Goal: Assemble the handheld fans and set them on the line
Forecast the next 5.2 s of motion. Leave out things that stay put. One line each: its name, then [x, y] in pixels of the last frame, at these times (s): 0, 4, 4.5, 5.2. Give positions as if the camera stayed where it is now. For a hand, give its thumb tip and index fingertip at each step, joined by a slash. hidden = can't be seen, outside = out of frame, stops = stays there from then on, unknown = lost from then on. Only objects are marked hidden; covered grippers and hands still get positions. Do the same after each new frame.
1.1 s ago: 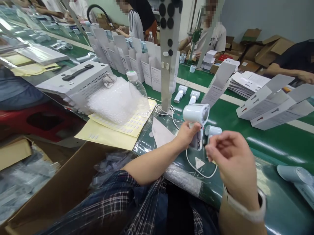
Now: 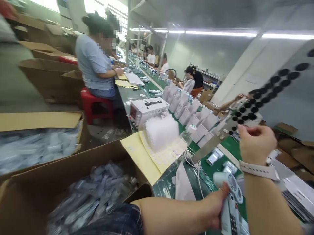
light blue handheld fan: [230, 199] hidden hidden outside
left hand: [224, 180]/[236, 204] [132, 109]/[129, 108] [135, 98]/[132, 96] outside

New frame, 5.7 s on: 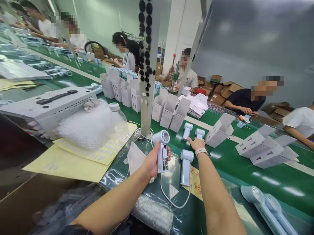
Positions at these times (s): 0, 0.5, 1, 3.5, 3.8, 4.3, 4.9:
light blue handheld fan: [162, 150] [166, 153] [176, 166] [185, 179] [181, 165] stops
light blue handheld fan: [186, 165] [186, 165] [186, 165] [205, 168] [202, 179] [201, 181] [199, 182]
light blue handheld fan: [187, 131] hidden hidden [181, 155] stops
light blue handheld fan: [199, 135] [202, 148] [206, 168] hidden hidden hidden hidden
left hand: [160, 138]/[168, 148] [159, 139]/[172, 155] [169, 158]/[183, 163] [175, 180]/[181, 173] [181, 178]/[184, 166] [183, 188]/[183, 173] [181, 186]/[182, 172]

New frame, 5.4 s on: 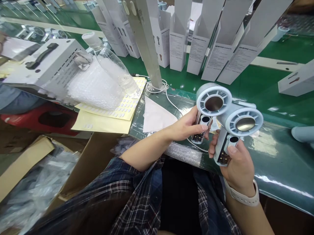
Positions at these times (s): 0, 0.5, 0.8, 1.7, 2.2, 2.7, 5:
light blue handheld fan: [209, 112] [233, 143] [248, 163] hidden [236, 186] [245, 180] hidden
light blue handheld fan: [235, 132] [269, 152] [274, 161] [277, 170] [272, 181] [279, 164] outside
left hand: [213, 127]/[210, 114] [232, 153]/[223, 129] [235, 164]/[223, 138] [236, 176]/[227, 138] [219, 154]/[220, 145] [226, 172]/[224, 149] [197, 127]/[227, 120]
right hand: [226, 141]/[218, 135] [251, 159]/[238, 149] [256, 164]/[245, 155] [283, 175]/[258, 156] [281, 170]/[249, 162] [285, 169]/[278, 148] outside

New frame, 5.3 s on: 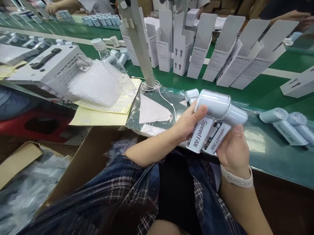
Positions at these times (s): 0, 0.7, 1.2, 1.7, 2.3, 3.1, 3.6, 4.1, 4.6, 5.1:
light blue handheld fan: [208, 117] [250, 114] [252, 118] stops
light blue handheld fan: [227, 126] [269, 119] stops
light blue handheld fan: [192, 96] [197, 106] [193, 109] [163, 96] [164, 99] [159, 109] [119, 114] [133, 119] [138, 127] [125, 126]
light blue handheld fan: [221, 107] [221, 107] [204, 114] [169, 92] [168, 92] [164, 95] [117, 103] [130, 112] [142, 121] [122, 118]
white wiping cloth: [153, 110] [153, 110] [153, 110] [153, 110] [153, 110] [153, 110] [153, 110] [158, 112] [165, 113] [161, 111]
white charging cable: [170, 104] [170, 104] [170, 104] [165, 142] [147, 95] [148, 87] [163, 97] stops
left hand: [205, 103]/[214, 100] [200, 104]/[196, 92] [187, 99]/[199, 104] [146, 89]/[173, 101] [147, 97]/[174, 107] [134, 114]/[170, 116] [91, 112]/[129, 117] [111, 118]/[144, 126] [120, 130]/[150, 138] [103, 124]/[139, 130]
right hand: [236, 123]/[227, 110] [233, 115]/[245, 111] [203, 119]/[207, 115] [177, 135]/[173, 131] [178, 129]/[180, 141] [180, 129]/[179, 139] [170, 112]/[169, 111] unknown

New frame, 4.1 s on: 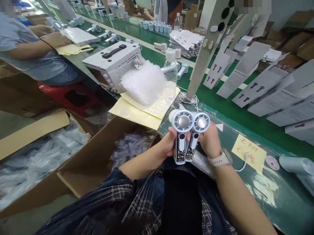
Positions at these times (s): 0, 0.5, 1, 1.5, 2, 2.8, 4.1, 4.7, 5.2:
light blue handheld fan: [181, 133] [188, 144] [174, 138] [218, 135] [232, 149] [221, 142] [222, 149] [218, 144] [218, 145]
light blue handheld fan: [197, 133] [206, 145] [193, 137] [255, 162] [260, 166] [251, 164] [250, 164] [230, 150] [230, 150]
white wiping cloth: [205, 132] [216, 138] [203, 131] [195, 126] stops
left hand: [169, 128]/[187, 142] [180, 147]/[192, 158] [164, 134]/[183, 145] [218, 144]/[218, 139] [240, 174]/[229, 153] [229, 157]/[219, 147] [230, 168]/[223, 156] [214, 133]/[220, 146] [215, 134]/[220, 148]

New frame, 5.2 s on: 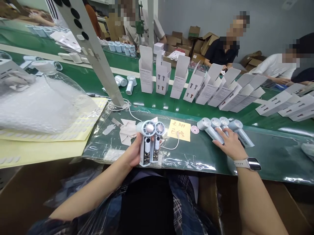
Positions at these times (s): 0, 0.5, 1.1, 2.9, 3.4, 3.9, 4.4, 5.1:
light blue handheld fan: [210, 130] [218, 126] [212, 140] [220, 136] stops
light blue handheld fan: [219, 128] [222, 124] [233, 143] hidden hidden hidden [235, 138] [235, 138]
light blue handheld fan: [147, 140] [147, 141] [146, 141] [152, 146] [148, 144] [144, 143] [165, 140] [165, 140]
light blue handheld fan: [158, 139] [158, 140] [157, 139] [163, 143] [164, 143] [167, 143] [187, 144] [190, 142]
light blue handheld fan: [227, 126] [226, 122] [265, 146] hidden hidden hidden [244, 140] [244, 140]
left hand: [139, 132]/[152, 141] [139, 132]/[153, 142] [139, 131]/[152, 140] [142, 141]/[160, 139] unknown
right hand: [214, 139]/[216, 130] [221, 135]/[220, 124] [229, 152]/[224, 132] [173, 144]/[175, 138] unknown

